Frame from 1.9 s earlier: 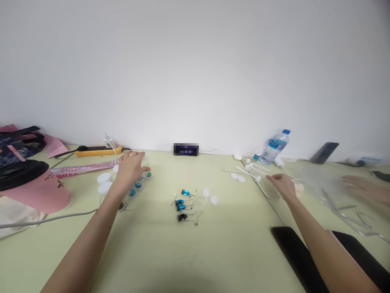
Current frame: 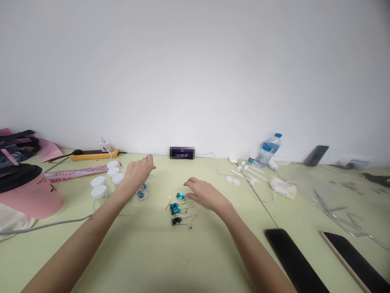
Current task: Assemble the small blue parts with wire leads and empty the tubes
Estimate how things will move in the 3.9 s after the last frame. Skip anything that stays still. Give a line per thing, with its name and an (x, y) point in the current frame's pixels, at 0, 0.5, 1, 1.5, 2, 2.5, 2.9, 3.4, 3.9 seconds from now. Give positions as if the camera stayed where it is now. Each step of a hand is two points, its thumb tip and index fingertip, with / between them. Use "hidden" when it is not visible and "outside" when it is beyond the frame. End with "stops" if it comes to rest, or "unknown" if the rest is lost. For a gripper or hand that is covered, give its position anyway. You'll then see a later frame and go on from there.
pair of clear tubes with white caps: (144, 179) (153, 210) (158, 216) (155, 214) (147, 229) (156, 230) (162, 224) (180, 250) (163, 216)
green part with wire lead: (150, 190) (156, 206) (163, 226) (162, 232) (162, 239) (161, 246) (163, 242) (178, 287) (169, 230)
blue part with wire lead: (139, 202) (147, 221) (151, 225) (150, 227) (150, 230) (150, 234) (153, 226) (168, 266) (154, 232)
left hand: (155, 166)/(149, 165) (158, 201)/(155, 191) (160, 216)/(159, 195) (164, 219)/(155, 191) (149, 182)/(135, 182) (149, 182)/(135, 185) (154, 208)/(157, 190) (192, 259)/(194, 251) (178, 222)/(179, 208)
right hand: (186, 194)/(184, 187) (150, 215)/(153, 182) (156, 211)/(154, 182) (146, 215)/(150, 184) (141, 231)/(144, 215) (151, 217)/(153, 214) (165, 205)/(165, 201) (186, 198)/(183, 205) (217, 204)/(216, 211)

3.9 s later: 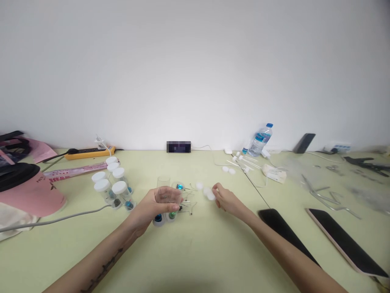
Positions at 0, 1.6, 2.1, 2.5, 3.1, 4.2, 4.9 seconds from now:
pair of clear tubes with white caps: (166, 203) (158, 192) (159, 197) (160, 202) (160, 199) (162, 191) (161, 182)
green part with wire lead: (172, 215) (165, 207) (173, 203) (178, 200) (184, 196) hidden hidden
blue part with wire lead: (158, 218) (151, 210) hidden hidden hidden hidden hidden
left hand: (180, 206)/(180, 195) (172, 196)/(174, 188) (176, 204)/(176, 194) (175, 210)/(166, 209) (162, 207)/(161, 204) (166, 195)/(166, 187) (163, 186)/(171, 175)
right hand: (215, 191)/(214, 197) (224, 173)/(223, 172) (214, 171)/(210, 171) (175, 211)/(167, 209) (195, 188)/(194, 191) (179, 193)/(177, 196) (177, 190)/(168, 193)

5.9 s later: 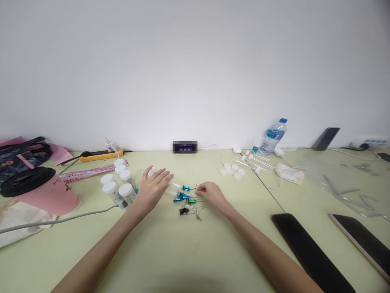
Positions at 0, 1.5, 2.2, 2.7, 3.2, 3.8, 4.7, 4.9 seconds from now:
pair of clear tubes with white caps: (163, 181) hidden (259, 157) stops
bunch of three clear tubes with white caps: (126, 185) (126, 185) (126, 185) (127, 191) (126, 187) (125, 189) (166, 203) (172, 204)
left hand: (167, 183)/(174, 177) (121, 158)/(118, 154) (98, 150)/(103, 152) (96, 150)/(97, 147) (120, 166)/(127, 169) (111, 187)/(123, 169) (124, 176)/(122, 162) (157, 190)/(164, 176)

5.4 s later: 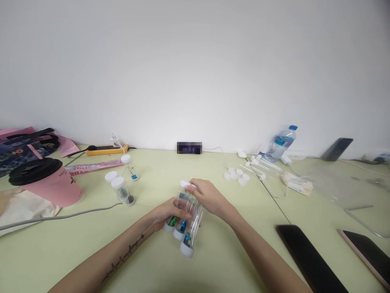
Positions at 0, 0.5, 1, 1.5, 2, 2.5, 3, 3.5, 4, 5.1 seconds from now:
bunch of three clear tubes with white caps: (185, 220) (183, 217) (184, 227) (183, 222) (184, 225) (183, 211) (177, 204) (174, 205) (170, 197) (179, 200)
green part with wire lead: (172, 221) (168, 227) (174, 237) (169, 234) (174, 234) (174, 218) (182, 213) (189, 209) (194, 206) hidden
blue part with wire lead: (188, 239) (200, 213) (178, 250) (178, 242) (183, 242) (184, 225) hidden hidden hidden hidden
blue part with wire lead: (181, 227) (175, 237) hidden hidden hidden hidden hidden hidden hidden hidden
left hand: (192, 220)/(195, 216) (179, 228)/(189, 223) (181, 239)/(193, 236) (195, 236)/(192, 230) (195, 239)/(194, 231) (194, 217)/(196, 212) (188, 215)/(187, 210) (178, 208)/(178, 209) (166, 200)/(170, 200) (179, 200)/(182, 197)
right hand: (188, 185)/(192, 193) (206, 167)/(203, 178) (199, 173)/(197, 185) (190, 189)/(194, 198) (233, 150)/(231, 154) (232, 157)/(232, 155) (212, 169)/(207, 173) (184, 226)/(174, 214) (209, 203)/(205, 206) (198, 213)/(193, 202)

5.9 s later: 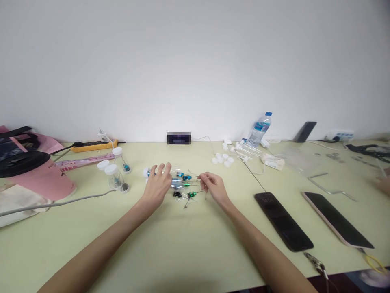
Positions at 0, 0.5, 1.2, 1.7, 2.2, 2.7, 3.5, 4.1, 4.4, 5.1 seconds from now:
bunch of three clear tubes with white caps: (164, 177) (165, 176) (173, 186) (177, 182) (161, 174) (160, 173) (168, 184) (175, 183) (179, 186) (244, 144)
blue part with wire lead: hidden hidden hidden (170, 178) (186, 174) (193, 179) hidden hidden hidden (193, 178)
left hand: (161, 180)/(168, 181) (162, 181)/(168, 181) (168, 190)/(174, 190) (178, 186)/(181, 183) (162, 174)/(166, 175) (160, 175)/(167, 174) (179, 195)/(184, 187) (179, 186)/(173, 188) (177, 181)/(176, 178) (123, 169)/(118, 154)
right hand: (202, 174)/(198, 180) (207, 177)/(204, 182) (199, 178)/(193, 178) (196, 186)/(184, 184) (202, 177)/(200, 180) (208, 179)/(206, 182) (181, 174)/(174, 168) (192, 172)/(176, 164) (196, 166)/(187, 171) (253, 138)/(252, 136)

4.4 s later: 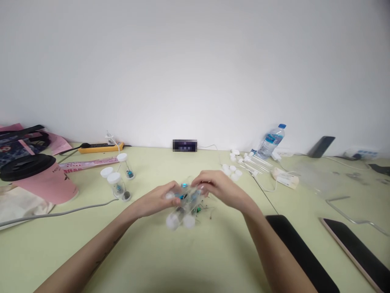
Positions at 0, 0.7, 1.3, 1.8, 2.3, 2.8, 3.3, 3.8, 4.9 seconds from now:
bunch of three clear tubes with white caps: (184, 208) (255, 158) (224, 158) (225, 157) (224, 157) stops
clear tube with white caps: (126, 166) (126, 166) (126, 166) (126, 166) (112, 142) (62, 149) (106, 168) (166, 219) (175, 214)
pair of clear tubes with white caps: (116, 185) (116, 185) (116, 185) (116, 185) (116, 185) (116, 185) (136, 198) (182, 209) (187, 205)
left hand: (182, 199)/(181, 193) (126, 178)/(123, 161) (130, 175)/(122, 163) (130, 161)/(120, 160) (108, 132)/(100, 130) (54, 124)/(73, 135) (118, 149)/(125, 160) (167, 204)/(180, 213) (185, 208)/(192, 203)
right hand: (204, 184)/(194, 189) (264, 152)/(264, 150) (231, 160)/(229, 158) (237, 164)/(231, 159) (239, 164)/(233, 165) (111, 173)/(118, 166) (143, 175)/(142, 174) (184, 178)/(182, 180) (190, 166)/(188, 170)

